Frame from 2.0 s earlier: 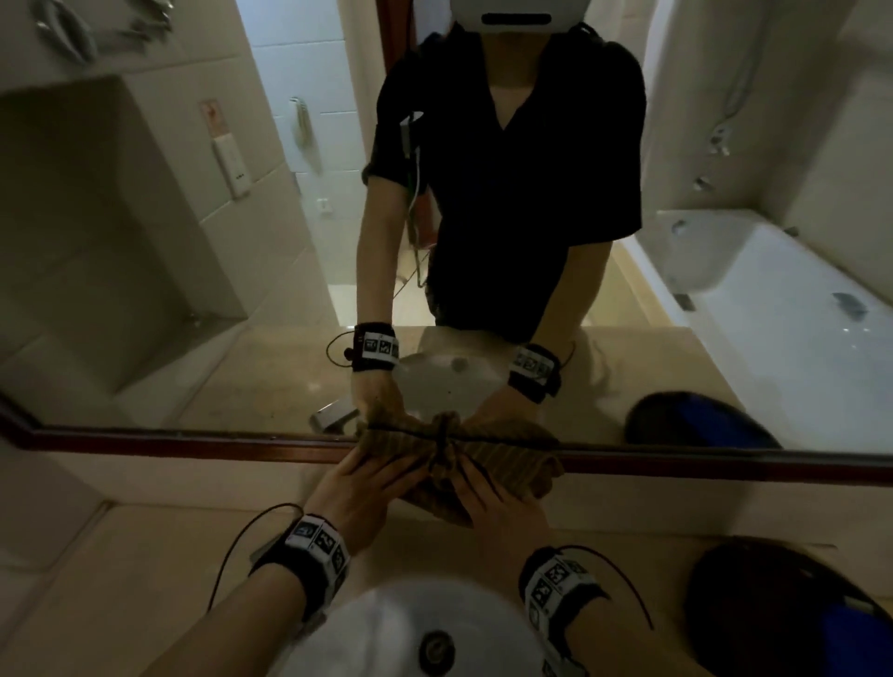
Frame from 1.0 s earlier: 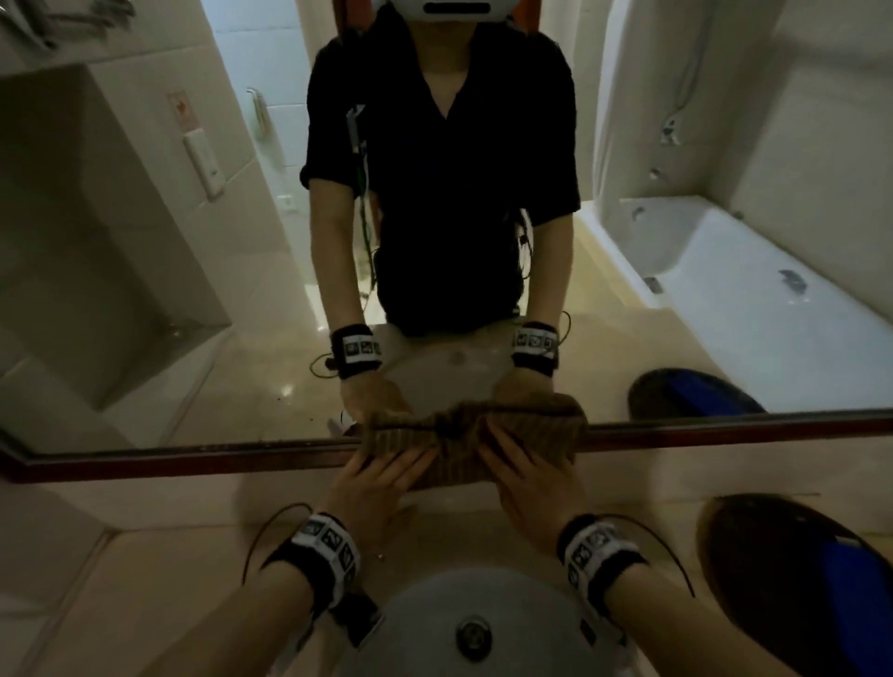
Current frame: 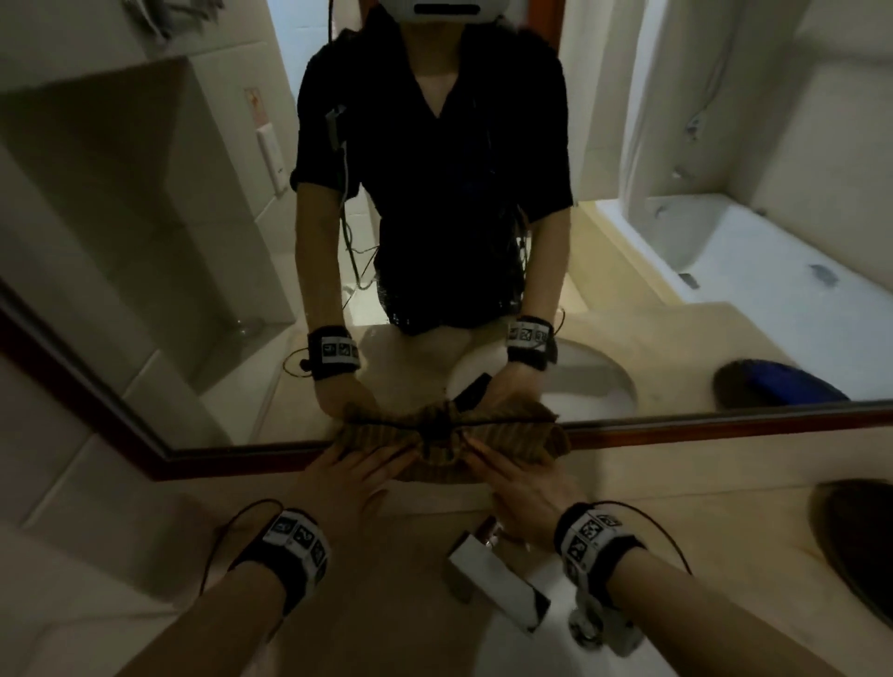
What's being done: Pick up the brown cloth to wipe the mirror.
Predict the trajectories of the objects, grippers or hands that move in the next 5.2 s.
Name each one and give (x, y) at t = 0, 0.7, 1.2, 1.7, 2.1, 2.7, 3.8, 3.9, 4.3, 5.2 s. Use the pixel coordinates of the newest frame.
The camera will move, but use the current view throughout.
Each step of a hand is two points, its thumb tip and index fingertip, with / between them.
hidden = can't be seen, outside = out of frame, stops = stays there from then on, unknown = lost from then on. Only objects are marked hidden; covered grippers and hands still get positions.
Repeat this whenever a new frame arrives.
brown striped cloth: (449, 447) (430, 224) (423, 447) (391, 215) (317, 147) outside (282, 466) (302, 464) (380, 465) outside
left hand: (384, 485)/(404, 443) (395, 285)/(386, 206) (382, 504)/(388, 468) (378, 259)/(366, 187) (291, 209)/(255, 107) outside (276, 519)/(260, 481) (295, 530)/(285, 479) (356, 540)/(358, 482) outside
right hand: (494, 496)/(462, 441) (475, 297)/(460, 226) (451, 497)/(445, 461) (408, 303)/(401, 242) (374, 227)/(352, 126) outside (331, 520)/(291, 473) (347, 523)/(309, 473) (424, 544)/(377, 461) (28, 172)/outside

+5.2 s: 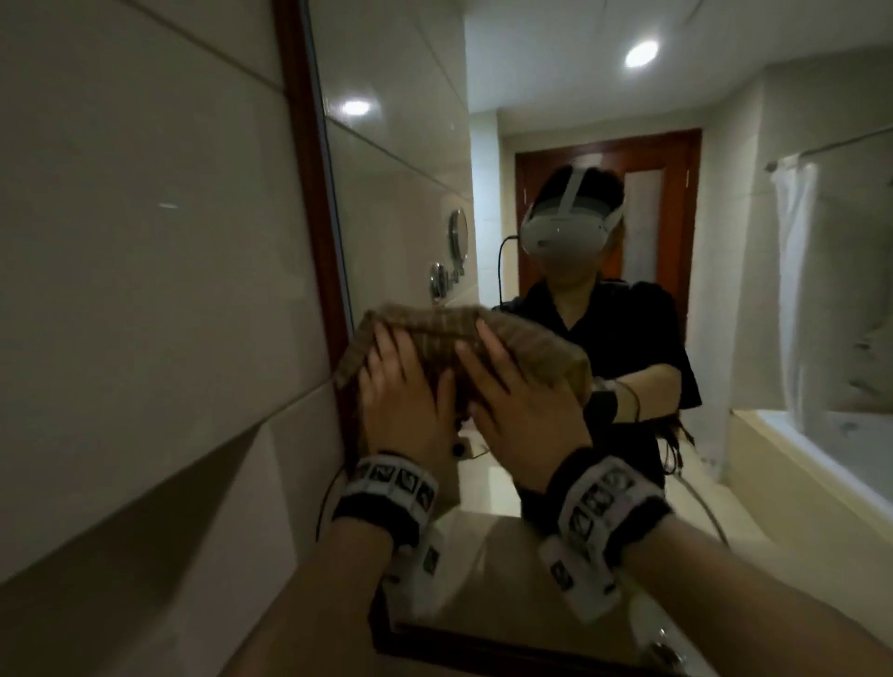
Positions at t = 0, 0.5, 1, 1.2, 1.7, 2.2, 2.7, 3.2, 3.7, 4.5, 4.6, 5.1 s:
brown striped cloth: (453, 349) (388, 24) (360, 77) (366, 168) (396, 468) (434, 653) (496, 672) outside outside outside outside outside
left hand: (449, 366)/(394, 326) (356, 28)/outside (333, 94)/(309, 36) (349, 198)/(328, 137) (380, 504)/(368, 487) outside/(413, 644) (461, 664)/outside outside outside outside outside outside
right hand: (468, 404)/(460, 347) (386, 77)/(370, 3) (353, 153)/(327, 84) (353, 246)/(337, 177) (390, 538)/(388, 495) outside outside outside outside outside outside outside

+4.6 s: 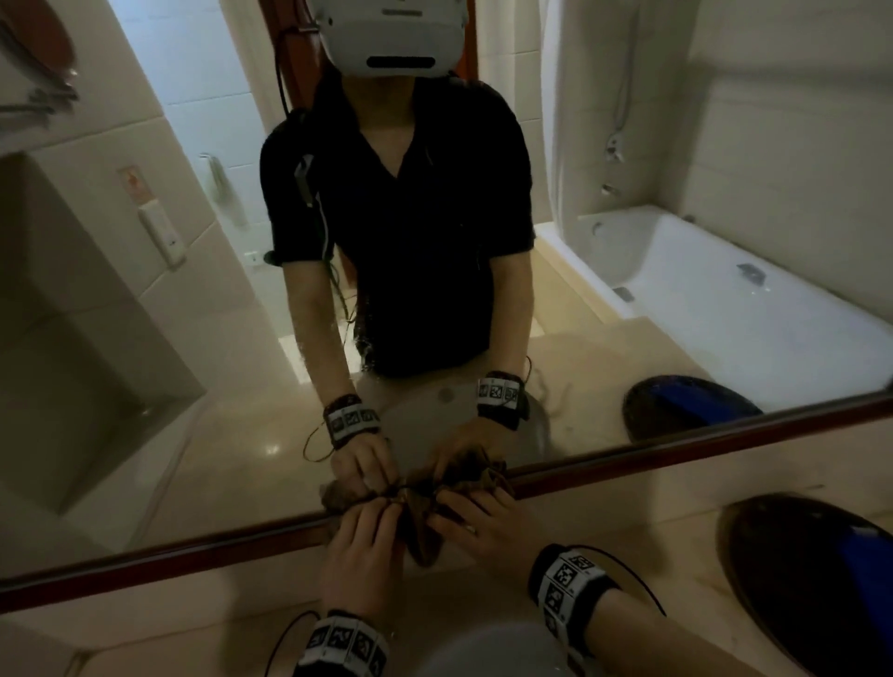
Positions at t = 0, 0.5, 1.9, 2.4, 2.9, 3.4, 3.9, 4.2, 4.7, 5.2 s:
brown striped cloth: (416, 516) (524, 494) (736, 450) outside outside outside hidden outside outside outside
left hand: (398, 536)/(393, 517) (512, 507)/(498, 497) (739, 476)/(711, 458) unknown
right hand: (455, 527)/(434, 514) (572, 506)/(544, 487) (802, 480)/(763, 441) unknown

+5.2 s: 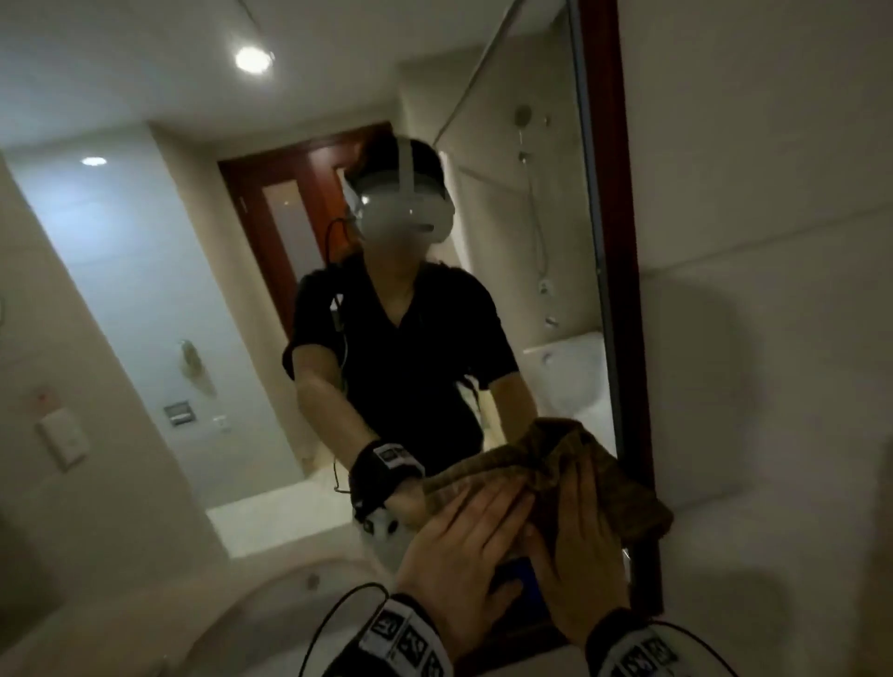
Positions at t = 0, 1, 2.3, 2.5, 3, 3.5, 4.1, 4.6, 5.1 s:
brown striped cloth: (547, 482) (446, 620) (362, 576) (283, 592) outside (204, 588) outside outside outside
left hand: (516, 608)/(517, 515) outside/(410, 622) (298, 652)/(316, 583) outside/(217, 608) outside outside/(149, 606) outside outside outside
right hand: (526, 519)/(568, 455) (408, 639)/(461, 591) (368, 589)/(398, 542) (265, 625)/(290, 566) outside (186, 620)/(214, 561) outside outside outside

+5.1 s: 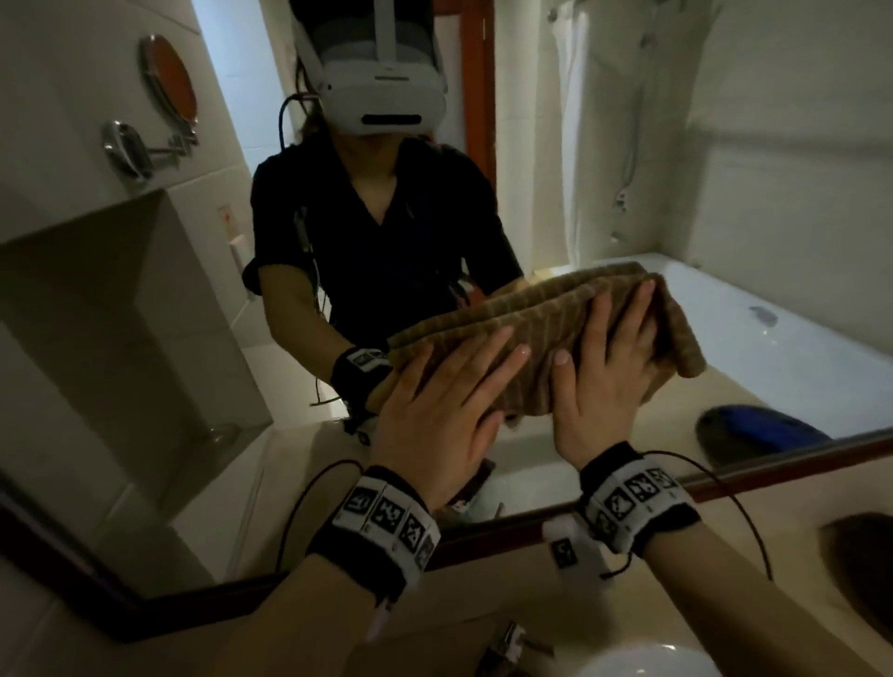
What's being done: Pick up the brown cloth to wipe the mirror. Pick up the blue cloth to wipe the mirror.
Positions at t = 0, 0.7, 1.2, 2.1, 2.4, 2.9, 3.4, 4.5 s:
brown striped cloth: (544, 339) (300, 454) (553, 474) (307, 560) (445, 552) (433, 549) (374, 626) (374, 626)
left hand: (500, 409)/(514, 343) (253, 529)/(223, 479) (506, 537)/(511, 479) (255, 616)/(243, 613) (401, 647)/(397, 581) (350, 676)/(355, 570) outside outside
right hand: (562, 345)/(603, 287) (261, 500)/(246, 453) (549, 495)/(584, 438) (288, 637)/(260, 575) (444, 625)/(425, 540) (434, 641)/(437, 541) outside outside

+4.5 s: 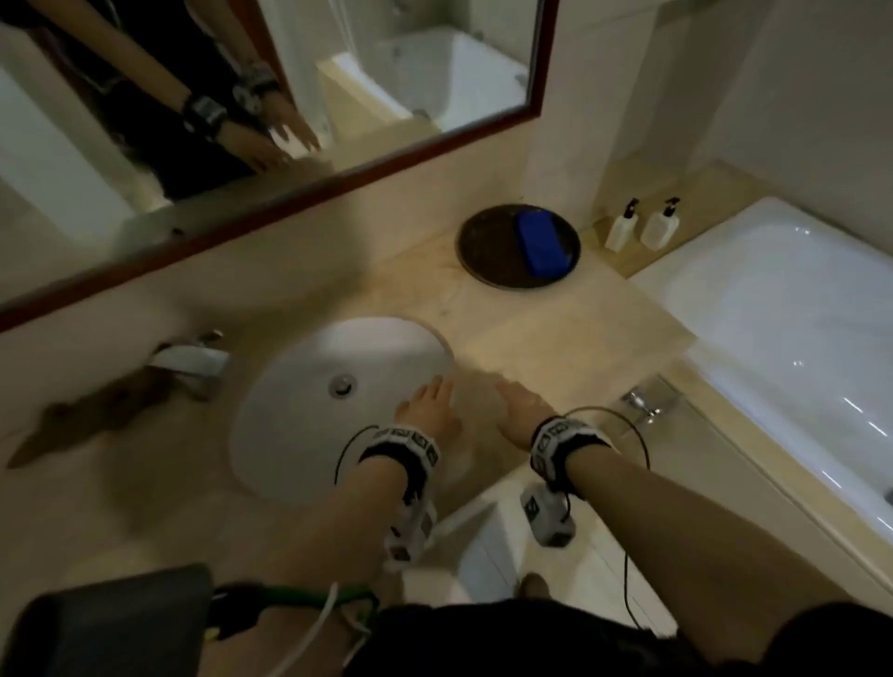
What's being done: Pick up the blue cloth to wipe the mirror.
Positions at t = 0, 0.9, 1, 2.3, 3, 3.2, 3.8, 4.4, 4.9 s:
blue cloth: (541, 243) (541, 243) (541, 243) (530, 234) (524, 242) (533, 250) (540, 253) (534, 262) (504, 212)
left hand: (456, 418)/(448, 373) (543, 276)/(541, 279) (541, 266)/(540, 265) (533, 235)/(521, 243) (504, 210)/(490, 230) (537, 209)/(525, 224) (529, 212)/(529, 224) (517, 253)/(509, 243) (469, 168)/(456, 174)
right hand: (494, 412)/(490, 378) (596, 270)/(594, 281) (592, 264)/(590, 273) (554, 238)/(541, 229) (550, 198)/(547, 200) (550, 213)/(546, 214) (552, 211)/(549, 214) (571, 226)/(577, 233) (548, 156)/(554, 182)

